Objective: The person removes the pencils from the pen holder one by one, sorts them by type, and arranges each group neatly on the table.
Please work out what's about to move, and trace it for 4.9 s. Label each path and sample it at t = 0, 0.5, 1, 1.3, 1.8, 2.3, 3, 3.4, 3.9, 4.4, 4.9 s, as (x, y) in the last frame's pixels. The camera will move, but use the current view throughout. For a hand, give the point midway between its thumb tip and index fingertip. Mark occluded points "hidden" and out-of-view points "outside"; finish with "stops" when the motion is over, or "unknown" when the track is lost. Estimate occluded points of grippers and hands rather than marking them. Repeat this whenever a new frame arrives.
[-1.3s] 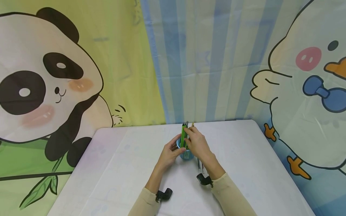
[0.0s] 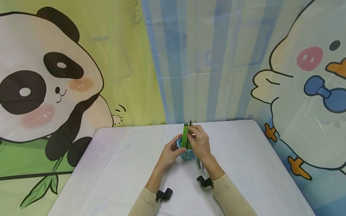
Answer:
dark blue striped pencil: (189, 136) (190, 133) (193, 131) (194, 130) (199, 129) (205, 130) (211, 131) (211, 133) (212, 136) (212, 138) (212, 142)
right hand: (185, 131) (187, 127) (191, 124) (193, 123) (198, 123) (205, 124) (210, 125) (211, 126) (210, 128) (209, 131) (209, 133)

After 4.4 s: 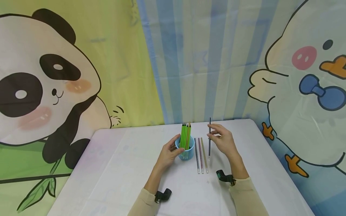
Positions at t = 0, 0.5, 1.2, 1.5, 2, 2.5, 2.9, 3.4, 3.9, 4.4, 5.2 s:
dark blue striped pencil: (210, 138) (210, 142) (210, 150) (209, 153) stops
right hand: (207, 131) (207, 133) (205, 142) (205, 144) (204, 147) stops

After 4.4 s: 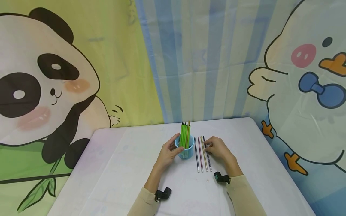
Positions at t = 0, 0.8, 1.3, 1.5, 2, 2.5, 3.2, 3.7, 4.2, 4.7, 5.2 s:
right hand: (203, 147) (205, 146) (204, 140) (203, 136) (200, 133) (195, 130) (187, 133) (185, 132) (186, 128) stops

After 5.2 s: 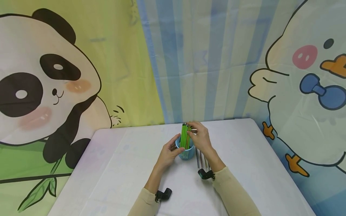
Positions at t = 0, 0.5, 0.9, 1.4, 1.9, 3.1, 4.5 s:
yellow striped pencil: (189, 136) (189, 136) (189, 136) (189, 135) (190, 135) (192, 129) (206, 130)
right hand: (186, 128) (185, 127) (185, 125) (187, 123) (187, 122) (193, 119) (211, 120)

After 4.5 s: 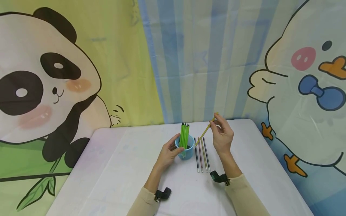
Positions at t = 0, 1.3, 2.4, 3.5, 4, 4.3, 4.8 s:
yellow striped pencil: (206, 130) (208, 137) (211, 147) (212, 152) stops
right hand: (211, 120) (211, 125) (208, 135) (208, 141) (207, 142) stops

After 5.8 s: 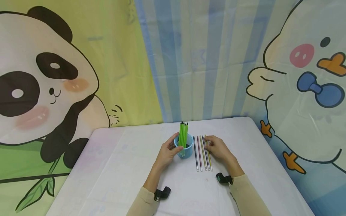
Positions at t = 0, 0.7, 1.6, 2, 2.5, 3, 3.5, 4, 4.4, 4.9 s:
right hand: (204, 143) (204, 143) (205, 142) (204, 136) (201, 130) (196, 129) (191, 128) (187, 136) (184, 140) (184, 141)

